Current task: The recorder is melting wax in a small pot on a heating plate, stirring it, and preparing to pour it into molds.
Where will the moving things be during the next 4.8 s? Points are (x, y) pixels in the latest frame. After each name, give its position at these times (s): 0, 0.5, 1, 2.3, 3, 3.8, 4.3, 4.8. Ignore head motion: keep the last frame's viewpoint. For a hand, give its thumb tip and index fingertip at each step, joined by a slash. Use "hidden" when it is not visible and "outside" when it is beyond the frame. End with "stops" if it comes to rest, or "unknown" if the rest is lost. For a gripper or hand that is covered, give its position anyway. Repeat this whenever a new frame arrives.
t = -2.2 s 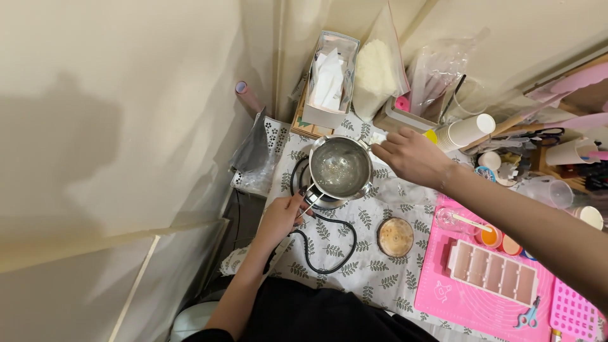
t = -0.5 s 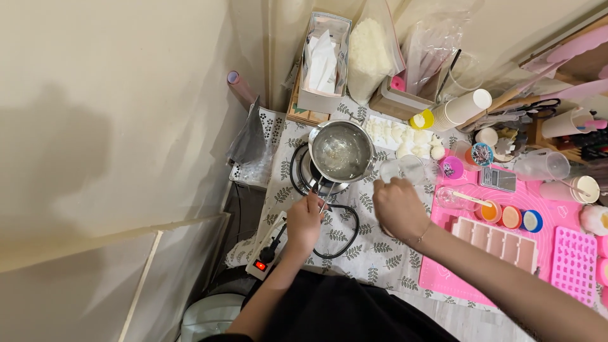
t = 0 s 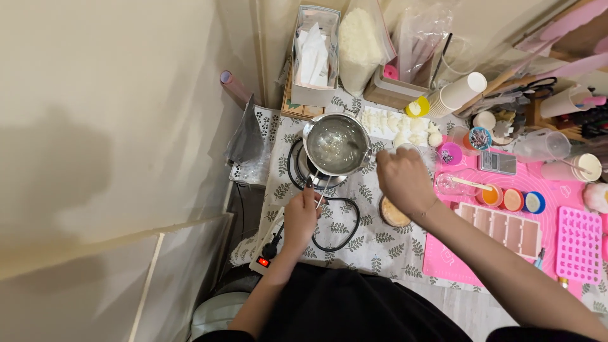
metal spoon: (361, 152) (366, 148) (374, 148) (374, 148) (370, 142) (346, 159) (359, 161) (353, 145)
right hand: (383, 166)/(386, 167) (382, 140)/(384, 143) (403, 171)/(399, 180) (342, 198)/(335, 194) (388, 133)/(389, 128) (359, 158)/(354, 154) (383, 147)/(372, 155) (384, 135)/(372, 142)

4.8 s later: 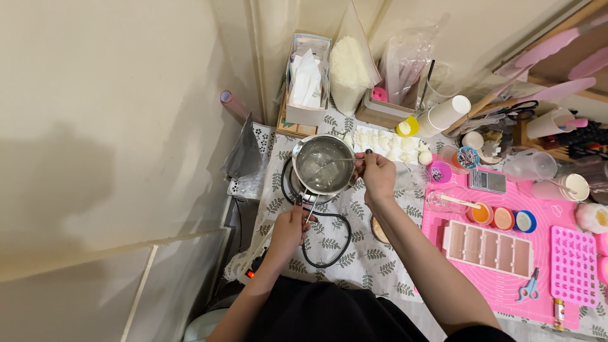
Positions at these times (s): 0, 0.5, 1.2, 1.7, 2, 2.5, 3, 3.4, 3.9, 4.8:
metal spoon: (340, 161) (339, 160) (343, 181) (335, 169) (340, 159) (353, 156) (329, 175) (326, 184) (343, 161) (342, 162)
right hand: (368, 152)/(357, 158) (351, 166)/(347, 162) (362, 169)/(352, 177) (361, 167)/(351, 169) (368, 155)/(357, 159) (373, 155)/(366, 154) (340, 182)/(336, 178) (334, 191)/(330, 186) (355, 164)/(353, 160) (365, 149)/(355, 157)

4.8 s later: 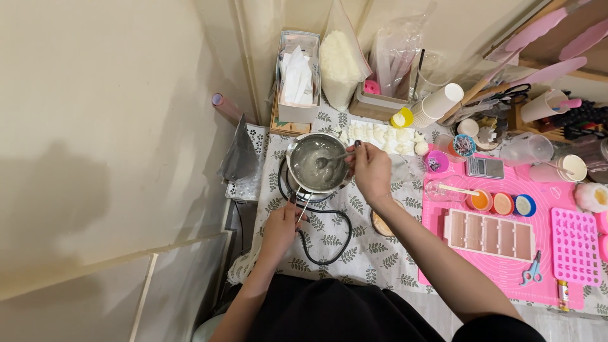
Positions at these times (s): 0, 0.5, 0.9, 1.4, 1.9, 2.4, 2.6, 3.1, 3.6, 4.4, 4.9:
metal spoon: (335, 159) (309, 161) (313, 150) (317, 161) (324, 162) (323, 159) (326, 151) (341, 160) (326, 177) (316, 155) (336, 153)
right hand: (358, 144)/(348, 153) (313, 166)/(316, 163) (318, 144)/(318, 142) (324, 162)/(324, 161) (330, 153)/(329, 159) (341, 155)/(335, 156) (339, 154)/(335, 150) (345, 154)/(345, 156) (335, 171)/(331, 170) (327, 150)/(323, 148) (341, 141)/(342, 142)

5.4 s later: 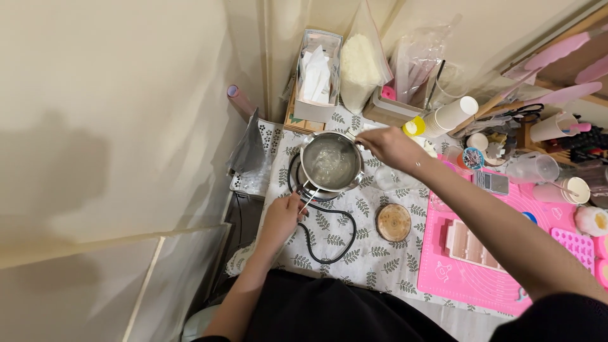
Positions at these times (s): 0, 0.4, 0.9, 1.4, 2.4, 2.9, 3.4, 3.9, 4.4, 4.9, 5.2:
metal spoon: (349, 146) (347, 148) (348, 149) (327, 144) (346, 139) (346, 140) (349, 143) (342, 148) (348, 154) (348, 165) (349, 154)
right hand: (359, 144)/(356, 142) (353, 145)/(352, 143) (368, 149)/(360, 143) (338, 142)/(333, 132) (361, 137)/(353, 136) (366, 142)/(360, 135) (370, 144)/(371, 139) (361, 146)/(358, 141) (375, 161)/(372, 154) (373, 171)/(373, 170) (372, 161)/(371, 157)

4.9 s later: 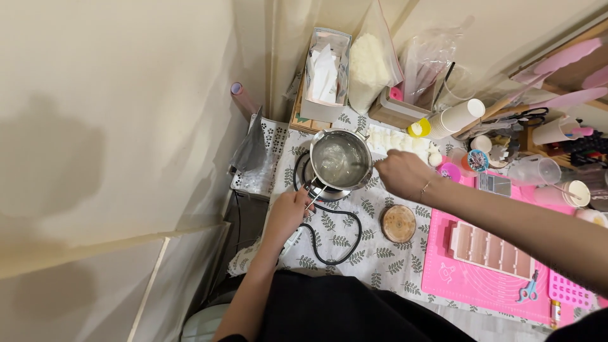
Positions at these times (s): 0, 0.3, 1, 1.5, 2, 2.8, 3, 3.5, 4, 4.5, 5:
right hand: (388, 172)/(388, 171) (388, 162)/(386, 158) (385, 177)/(388, 181) (384, 174)/(383, 169) (367, 182)/(370, 180) (369, 184)/(369, 177) (371, 183)/(371, 170) (378, 178)/(378, 175) (387, 177)/(387, 171) (382, 179)/(382, 170) (370, 181)/(371, 175)

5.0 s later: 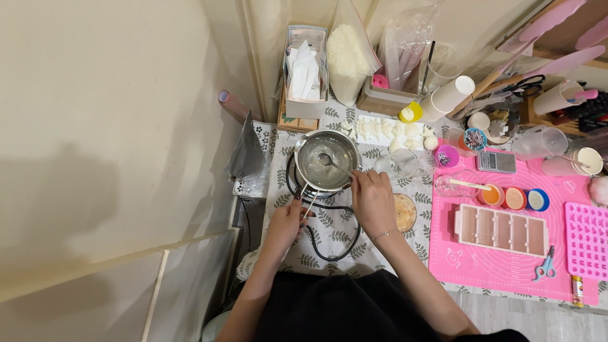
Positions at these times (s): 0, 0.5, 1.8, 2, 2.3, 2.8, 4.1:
metal spoon: (335, 166) (338, 167) (352, 166) (355, 163) (358, 154) (340, 165) (344, 166)
left hand: (296, 197)/(309, 218) (298, 197)/(310, 218) (279, 197)/(282, 198) (267, 196)/(270, 198) (268, 195)/(278, 201) (276, 194)/(278, 196) (275, 191)/(278, 185)
right hand: (353, 180)/(354, 173) (362, 178)/(362, 175) (372, 183)/(364, 189) (372, 180)/(365, 186) (377, 175)/(368, 178) (362, 182)/(353, 183) (363, 184)/(354, 183)

